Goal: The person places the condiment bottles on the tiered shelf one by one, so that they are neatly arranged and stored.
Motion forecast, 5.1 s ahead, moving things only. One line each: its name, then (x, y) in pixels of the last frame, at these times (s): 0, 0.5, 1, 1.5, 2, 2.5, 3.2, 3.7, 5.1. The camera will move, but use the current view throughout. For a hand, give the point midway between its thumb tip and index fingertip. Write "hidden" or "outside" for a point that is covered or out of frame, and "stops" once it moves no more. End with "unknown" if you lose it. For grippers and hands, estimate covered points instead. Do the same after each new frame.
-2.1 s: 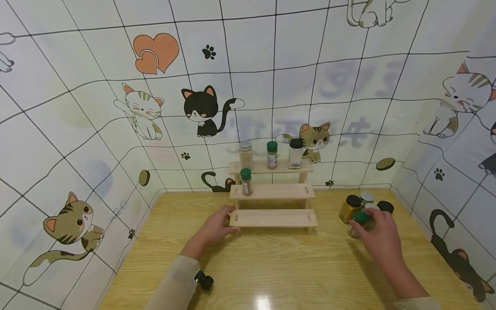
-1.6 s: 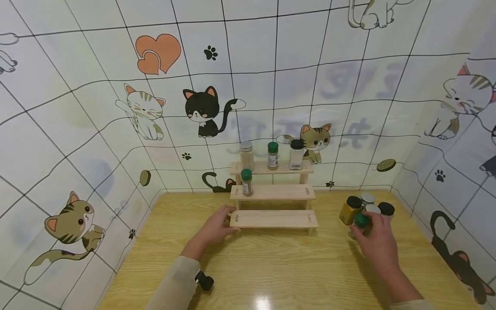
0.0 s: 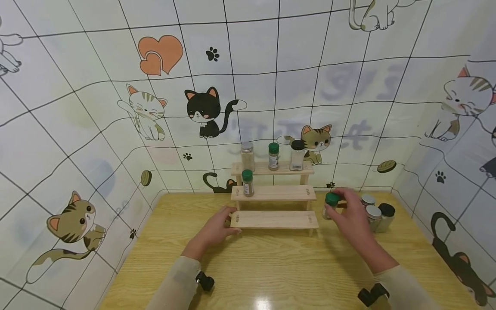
small green-capped spice bottle: (330, 205) (307, 192) (287, 183) (276, 182) stops
silver-lidded jar of green herbs: (373, 218) (373, 218) (373, 218) (373, 218) (373, 218) (373, 218) (369, 219) (367, 220) (360, 226)
right hand: (332, 200) (308, 186) (287, 177) (277, 175) (280, 178) (303, 188) (348, 199) (368, 207) (360, 220)

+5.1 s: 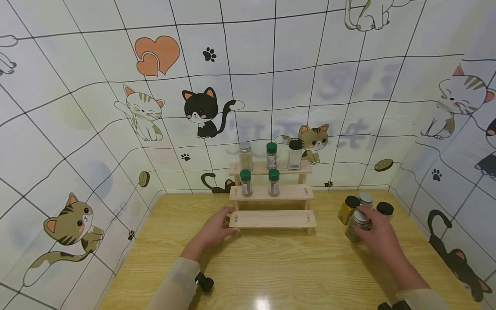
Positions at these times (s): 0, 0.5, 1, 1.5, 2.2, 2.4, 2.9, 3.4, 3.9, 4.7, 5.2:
silver-lidded jar of green herbs: (357, 225) (344, 214) (330, 196) (310, 184) (298, 182) stops
right hand: (358, 218) (345, 208) (331, 190) (310, 178) (300, 174) (299, 174) (299, 174) (331, 183) (364, 190) (383, 202) (383, 213)

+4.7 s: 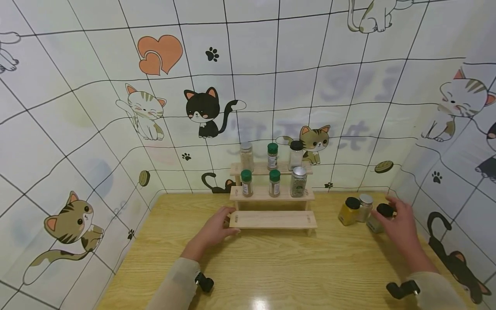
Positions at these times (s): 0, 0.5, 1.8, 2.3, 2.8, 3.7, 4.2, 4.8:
black-lidded jar of pale powder: (380, 218) (380, 218) (330, 213) (287, 207) (260, 206) (246, 210) stops
right hand: (383, 204) (383, 215) (328, 209) (286, 203) (259, 202) (245, 206) (260, 207) (316, 210)

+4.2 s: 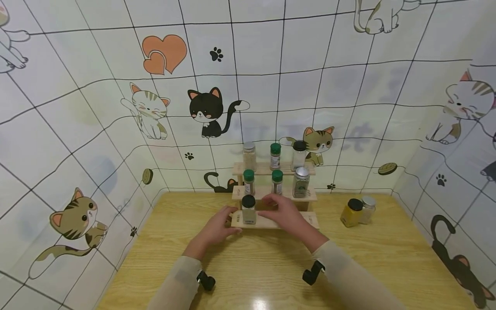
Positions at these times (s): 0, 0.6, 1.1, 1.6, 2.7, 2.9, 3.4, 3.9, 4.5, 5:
black-lidded jar of yellow powder: (351, 213) (351, 213) (351, 213) (351, 213) (344, 210) (336, 209) (309, 209) (287, 209) (278, 211) (277, 211)
right hand: (262, 207) (318, 211) (356, 211) (359, 212) (349, 209) (340, 208) (314, 206) (293, 206) (283, 208) (281, 209)

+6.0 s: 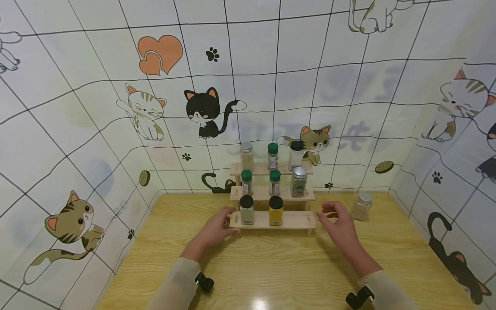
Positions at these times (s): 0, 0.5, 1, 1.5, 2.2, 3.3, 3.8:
silver-lidded jar of beige powder: (361, 206) (361, 206) (361, 206) (361, 205) (347, 209) (304, 211) (299, 211)
right hand: (323, 210) (356, 211) (371, 203) (365, 199) (348, 204) (305, 205) (300, 206)

